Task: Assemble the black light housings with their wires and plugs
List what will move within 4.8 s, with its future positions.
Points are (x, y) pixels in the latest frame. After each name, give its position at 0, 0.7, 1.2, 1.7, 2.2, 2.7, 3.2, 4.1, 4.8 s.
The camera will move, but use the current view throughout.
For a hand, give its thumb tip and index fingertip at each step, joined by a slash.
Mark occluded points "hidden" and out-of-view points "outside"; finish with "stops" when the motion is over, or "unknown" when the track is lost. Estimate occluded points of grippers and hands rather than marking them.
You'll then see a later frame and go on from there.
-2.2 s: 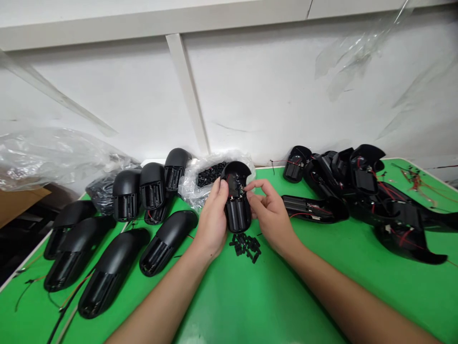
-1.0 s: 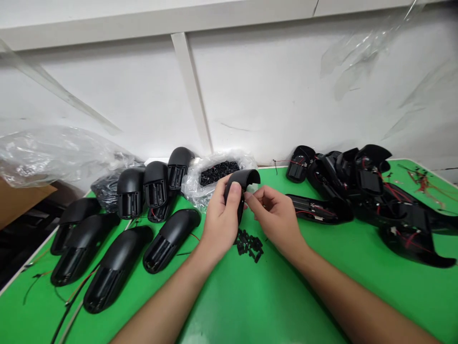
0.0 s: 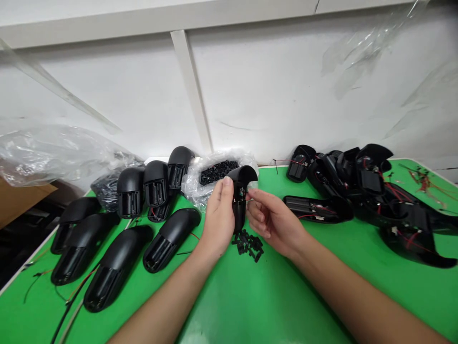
black light housing with wires: (240, 197) (243, 194) (234, 195) (233, 190) (259, 175) (440, 173) (417, 177) stops
black light housing with wires: (300, 163) (300, 163) (300, 163) (300, 163) (300, 163) (300, 163) (300, 163) (294, 160) (248, 189)
left hand: (229, 176)/(239, 190) (244, 184)/(246, 180) (225, 176)/(233, 191) unknown
right hand: (248, 189)/(247, 202) (247, 189)/(257, 205) (245, 191)/(238, 197) (230, 214)/(238, 183) (256, 198)/(268, 166) (409, 182)/(426, 171) unknown

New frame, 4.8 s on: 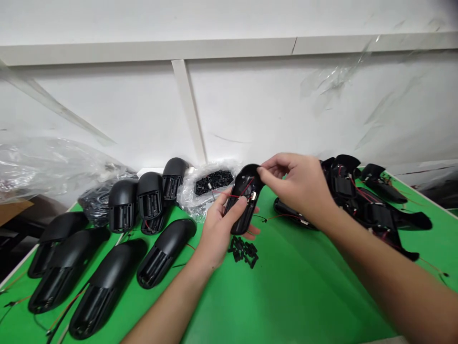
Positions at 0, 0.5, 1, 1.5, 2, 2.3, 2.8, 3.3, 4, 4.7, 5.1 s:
black light housing with wires: (243, 199) (235, 202) (233, 201) (224, 199) (221, 197) (222, 197) (220, 196) (219, 197) (228, 204) (236, 208) (233, 207)
small black plug: hidden hidden hidden hidden hidden hidden hidden (234, 226) (250, 200) (248, 203) (246, 203)
left hand: (248, 198)/(245, 192) (237, 208)/(235, 195) (235, 201)/(233, 196) (208, 185)/(229, 193) (207, 184)/(220, 193) (209, 184)/(221, 192) (208, 185)/(219, 192) (209, 185)/(220, 192) (239, 198)/(227, 197) (246, 202)/(236, 198) (240, 200)/(232, 198)
right hand: (261, 169)/(260, 174) (257, 202)/(253, 205) (257, 205)/(258, 210) (244, 234)/(247, 239) (249, 233)/(240, 236) (246, 239)/(235, 242) (235, 244)/(230, 246) (238, 226)/(237, 231) (250, 201)/(248, 197) (245, 205)/(244, 199) (248, 209)/(245, 202)

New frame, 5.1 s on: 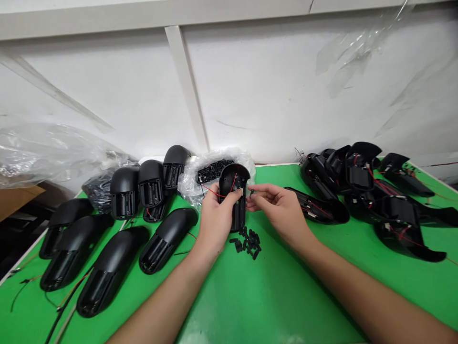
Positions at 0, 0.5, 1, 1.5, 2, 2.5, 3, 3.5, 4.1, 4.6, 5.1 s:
black light housing with wires: (235, 196) (237, 196) (237, 197) (239, 198) (240, 211) (245, 212) (247, 209) (250, 208) (250, 207) (252, 205) (253, 204)
left hand: (242, 189)/(234, 187) (242, 189)/(235, 188) (243, 190)/(237, 186) (245, 195)/(241, 192) (251, 202)/(250, 212) (265, 230)/(261, 215) (270, 234)/(267, 213) (270, 234)/(270, 211) (274, 228)/(270, 206) (273, 226)/(268, 208) (270, 220)/(268, 210)
right hand: (250, 198)/(247, 191) (247, 199)/(247, 191) (248, 199)/(248, 193) (249, 204)/(257, 190) (249, 211)/(251, 170) (250, 220)/(245, 174) (251, 221)/(245, 179) (247, 214)/(246, 182) (251, 207)/(248, 180) (252, 207)/(249, 178) (253, 204)/(251, 177)

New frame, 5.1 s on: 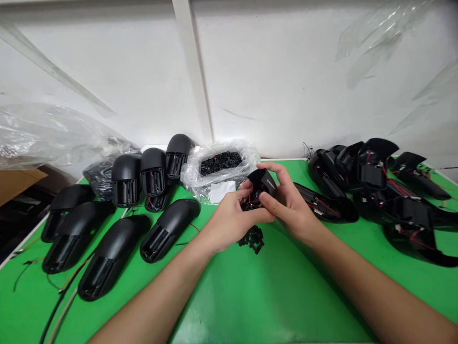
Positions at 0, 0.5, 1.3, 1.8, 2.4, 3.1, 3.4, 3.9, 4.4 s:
black light housing with wires: (258, 197) (259, 194) (248, 194) (253, 197) (254, 192) (252, 207) (252, 210) (245, 205) (243, 197)
left hand: (276, 214)/(273, 205) (279, 214)/(276, 199) (248, 199)/(246, 190) (248, 207)/(248, 197) (253, 200)/(249, 191) (264, 205)/(255, 202) (264, 210)/(255, 203) (260, 198)/(253, 193) (232, 167)/(261, 182)
right hand: (260, 196)/(258, 169) (262, 196)/(260, 168) (261, 178)/(254, 183) (259, 187)/(255, 192) (266, 176)/(257, 178) (271, 178)/(254, 168) (271, 181)/(254, 170) (256, 199)/(254, 162) (277, 183)/(274, 158)

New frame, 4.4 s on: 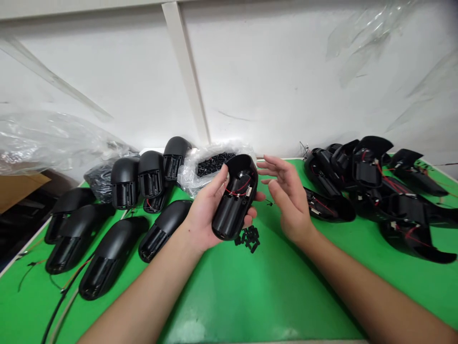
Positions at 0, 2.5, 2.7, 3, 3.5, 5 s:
black light housing with wires: (235, 198) (82, 253) stops
black light housing with wires: (328, 206) (332, 202) (351, 177) (265, 150) (200, 170) (207, 186)
left hand: (227, 168)/(254, 183) (304, 200)/(316, 201) (304, 183)/(318, 171) (265, 178)/(246, 147) (228, 174)/(206, 168) (223, 177)/(216, 180)
right hand: (268, 183)/(266, 159) (237, 215)/(232, 211) (242, 216)/(231, 199) (242, 207)/(236, 207) (247, 201)/(238, 187) (232, 219)/(233, 222)

